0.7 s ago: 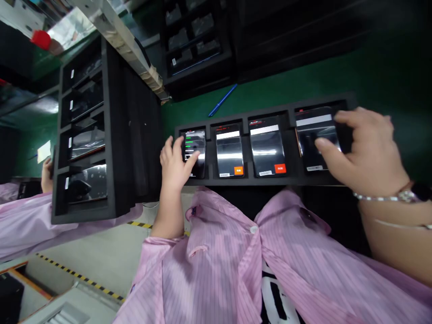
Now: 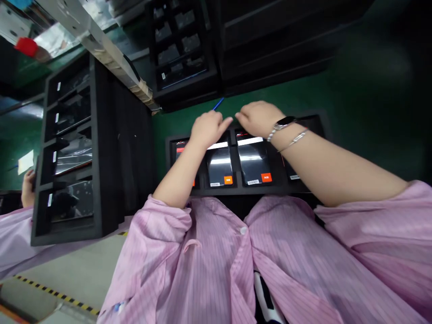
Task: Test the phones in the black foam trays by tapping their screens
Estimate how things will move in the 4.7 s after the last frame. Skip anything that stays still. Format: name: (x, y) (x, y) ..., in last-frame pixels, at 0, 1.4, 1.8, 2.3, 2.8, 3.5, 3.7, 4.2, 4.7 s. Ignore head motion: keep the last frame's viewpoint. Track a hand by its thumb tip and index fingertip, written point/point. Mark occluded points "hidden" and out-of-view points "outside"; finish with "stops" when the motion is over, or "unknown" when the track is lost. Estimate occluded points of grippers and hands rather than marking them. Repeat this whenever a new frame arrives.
left hand: (228, 120)/(218, 125) (181, 176)/(173, 167) (185, 178)/(177, 167) (172, 188)/(161, 173) (178, 192)/(172, 176) (221, 194)/(214, 177) (221, 193)/(212, 173) (220, 180)/(211, 165) (222, 177)/(213, 159)
right hand: (240, 114)/(245, 119) (249, 180)/(241, 172) (230, 180)/(224, 168) (342, 178)/(356, 159) (349, 170)/(368, 154) (270, 194)/(266, 179) (301, 188)/(301, 175) (257, 184)/(256, 171) (252, 184)/(250, 170)

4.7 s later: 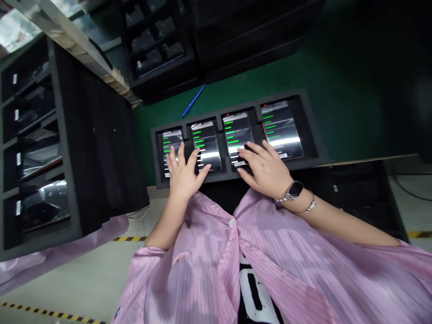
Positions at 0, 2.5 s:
black foam tray with four phones: (231, 140) (225, 164)
left hand: (210, 166)/(200, 149) (73, 269)/(82, 213)
right hand: (239, 169)/(235, 155) (330, 154)/(316, 132)

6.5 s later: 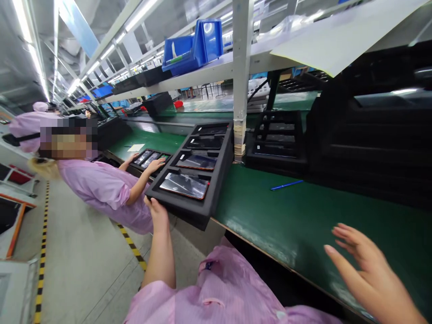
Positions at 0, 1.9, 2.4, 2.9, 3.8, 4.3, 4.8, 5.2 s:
black foam tray with four phones: (194, 164) (205, 161) stops
black foam tray with four phones: (385, 81) (352, 249) (346, 237) (350, 232) stops
left hand: (150, 197)/(150, 190) (231, 209)/(232, 207) (227, 207)/(226, 197) (263, 198)/(265, 177) (308, 209)/(319, 189) (305, 208)/(322, 189) (280, 220)/(279, 200) (276, 237)/(276, 222)

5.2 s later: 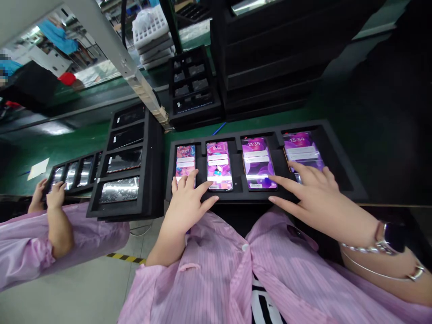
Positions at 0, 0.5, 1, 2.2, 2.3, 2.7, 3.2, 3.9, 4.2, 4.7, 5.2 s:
left hand: (214, 196)/(212, 182) (212, 164)/(206, 146) (214, 179)/(211, 165) (208, 177)/(194, 150) (207, 179)/(195, 155) (218, 183)/(208, 163) (220, 175)/(212, 158) (188, 175)/(179, 162) (187, 175)/(175, 158) (229, 186)/(224, 169) (229, 187)/(224, 176)
right hand: (272, 197)/(271, 176) (271, 164)/(277, 146) (276, 179)/(267, 162) (273, 180)/(273, 157) (269, 183)/(267, 161) (258, 184)/(256, 164) (250, 181)/(253, 159) (299, 173)/(314, 151) (302, 172)/(312, 156) (268, 187)/(270, 170) (273, 186)/(273, 175)

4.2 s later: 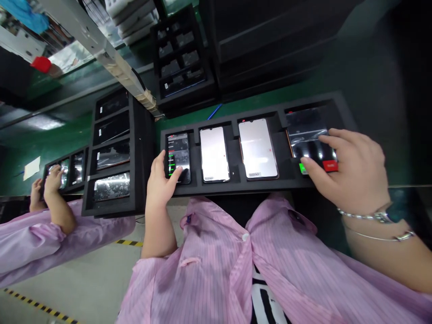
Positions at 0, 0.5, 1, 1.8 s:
left hand: (179, 168)/(165, 152) (224, 178)/(218, 161) (224, 179)/(218, 168) (224, 176)/(221, 164)
right hand: (303, 159)/(315, 139) (265, 177)/(268, 159) (271, 176)/(271, 163) (309, 169)/(306, 152)

